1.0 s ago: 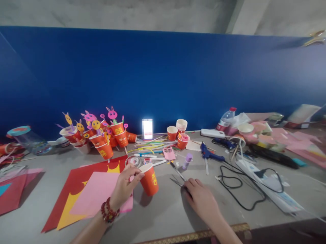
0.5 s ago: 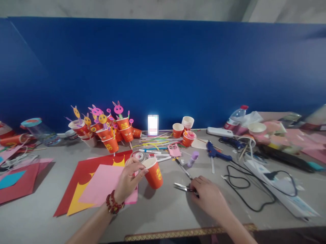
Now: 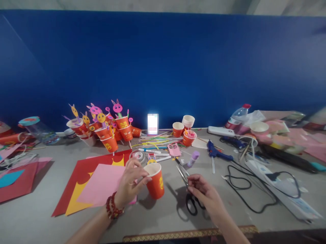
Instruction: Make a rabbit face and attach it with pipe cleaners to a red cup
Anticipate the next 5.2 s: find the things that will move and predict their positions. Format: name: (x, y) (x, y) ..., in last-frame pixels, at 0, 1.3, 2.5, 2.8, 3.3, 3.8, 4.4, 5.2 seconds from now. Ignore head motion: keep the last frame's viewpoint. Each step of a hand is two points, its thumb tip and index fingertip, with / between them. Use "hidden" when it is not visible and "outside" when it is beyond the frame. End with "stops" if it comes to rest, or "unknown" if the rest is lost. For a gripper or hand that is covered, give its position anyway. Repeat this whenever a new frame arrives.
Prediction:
red paper cup with yellow print: (155, 181) (161, 223) (157, 183) (156, 183) (157, 184) (157, 178) (156, 173) (158, 167)
black-handled scissors: (191, 190) (175, 180) (176, 188) (178, 187) stops
left hand: (150, 176)/(148, 180) (175, 197)/(174, 208) (153, 173)/(155, 171) (152, 171)/(153, 177) (154, 175)/(155, 179) (155, 175)/(158, 177) (155, 176)/(157, 177) (152, 172)/(155, 172)
right hand: (189, 187)/(188, 180) (171, 172)/(164, 163) (162, 183)/(158, 184) (165, 182)/(161, 182) (165, 181)/(166, 191) (166, 180)/(166, 189) (165, 180)/(165, 190) (166, 180)/(160, 189)

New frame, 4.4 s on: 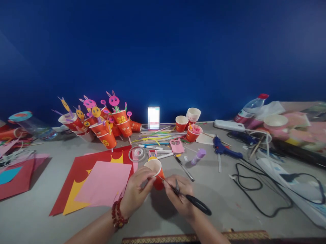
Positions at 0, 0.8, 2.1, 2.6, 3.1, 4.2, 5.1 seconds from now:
red paper cup with yellow print: (156, 174) (158, 168) (157, 174) (157, 173) (157, 173) (149, 169) (155, 160)
black-handled scissors: (180, 193) (183, 194) (180, 195) (182, 192) hidden (181, 187) (183, 179)
left hand: (155, 178)/(158, 179) (152, 173)/(155, 174) (155, 176)/(158, 177) (155, 177)/(159, 177) (155, 177)/(159, 176) (154, 180)/(161, 178) (159, 162)/(163, 164)

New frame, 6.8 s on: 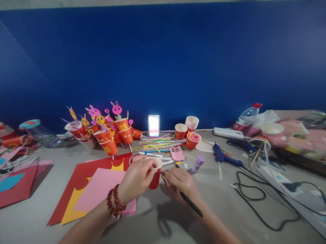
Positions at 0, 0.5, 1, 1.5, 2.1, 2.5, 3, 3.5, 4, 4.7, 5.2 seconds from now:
red paper cup with yellow print: (154, 174) (157, 163) (160, 157) (171, 156) (169, 156) (170, 156) (165, 154) (168, 155) (171, 157) (155, 186) (149, 191)
black-handled scissors: (180, 192) (183, 175) (185, 178) (184, 186) (184, 184) (184, 189) (185, 181) (185, 180) (186, 180) (183, 187) (181, 187)
left hand: (155, 167)/(159, 171) (160, 167)/(163, 168) (161, 170)/(167, 171) (162, 168)/(162, 172) (164, 168)/(163, 171) (163, 165)/(162, 167) (165, 168)/(164, 169) (164, 168)/(164, 169) (164, 171)/(166, 166) (161, 169)/(166, 173) (160, 174)/(165, 175)
right hand: (165, 177)/(160, 179) (171, 168)/(163, 175) (173, 170)/(166, 178) (171, 174)/(165, 177) (171, 173)/(169, 182) (171, 174)/(169, 184) (173, 172)/(170, 182) (171, 171)/(169, 181) (173, 170)/(169, 180) (169, 177)/(174, 190) (165, 182)/(168, 191)

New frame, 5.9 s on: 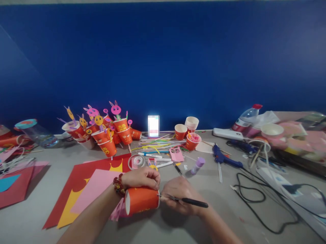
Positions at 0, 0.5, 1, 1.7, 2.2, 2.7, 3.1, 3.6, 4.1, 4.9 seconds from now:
red paper cup with yellow print: (143, 200) (143, 201) (159, 183) (152, 195) (144, 201) (155, 191) (153, 193) (154, 190) stops
black-handled scissors: (181, 199) (177, 196) (182, 178) (182, 190) (186, 210) (183, 183) (182, 187) (183, 184) (185, 187) (182, 187)
left hand: (159, 190)/(155, 188) (159, 188)/(156, 188) (162, 175)/(165, 177) (161, 174)/(161, 178) (160, 181)/(157, 184) (161, 174)/(160, 179) (159, 174)/(159, 178) (160, 172)/(160, 175) (161, 172)/(160, 175) (161, 173)/(162, 178)
right hand: (163, 198)/(167, 206) (162, 194)/(169, 204) (169, 172)/(169, 187) (167, 181)/(174, 196) (162, 190)/(167, 198) (168, 177)/(169, 193) (166, 181)/(168, 188) (168, 179)/(166, 180) (169, 180)/(165, 181) (167, 180)/(167, 187)

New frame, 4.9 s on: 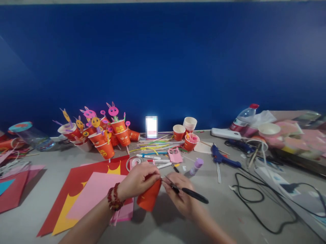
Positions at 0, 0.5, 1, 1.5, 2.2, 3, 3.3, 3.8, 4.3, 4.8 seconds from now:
red paper cup with yellow print: (150, 193) (146, 204) (144, 213) (143, 215) (143, 212) (148, 203) (152, 199) (162, 166) (167, 163) (163, 163)
black-handled scissors: (180, 189) (183, 200) (186, 205) (185, 202) (193, 218) (180, 190) (186, 186) (189, 189) (188, 191) (184, 189)
left hand: (159, 175)/(160, 180) (160, 184)/(158, 190) (165, 194)/(157, 200) (165, 197)/(157, 201) (164, 192)/(155, 196) (160, 180)/(158, 187) (160, 177)/(159, 183) (159, 173)/(156, 175) (160, 172)/(159, 169) (156, 165)/(160, 162)
right hand: (165, 182)/(165, 189) (168, 194)/(163, 202) (170, 204)/(161, 211) (168, 207)/(162, 210) (167, 200)/(168, 209) (164, 189)/(167, 199) (169, 183)/(170, 192) (173, 180)/(169, 181) (171, 180)/(166, 181) (168, 180)/(165, 183)

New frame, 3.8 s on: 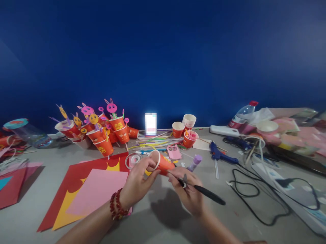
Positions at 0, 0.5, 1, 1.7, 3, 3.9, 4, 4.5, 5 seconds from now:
black-handled scissors: (188, 184) (187, 186) (183, 185) (181, 181) (178, 186) (179, 187) (179, 187) (178, 195) (178, 183)
left hand: (158, 169)/(155, 171) (160, 168)/(158, 166) (155, 162)/(160, 158) (156, 169)/(162, 166) (158, 168)/(162, 169) stops
right hand: (172, 176)/(168, 177) (170, 176)/(165, 177) (168, 176)/(164, 179) (166, 176)/(164, 179) (165, 178)/(160, 179) (165, 178)/(161, 180) (165, 179)/(161, 181) (165, 180)/(160, 184) (165, 177)/(163, 180)

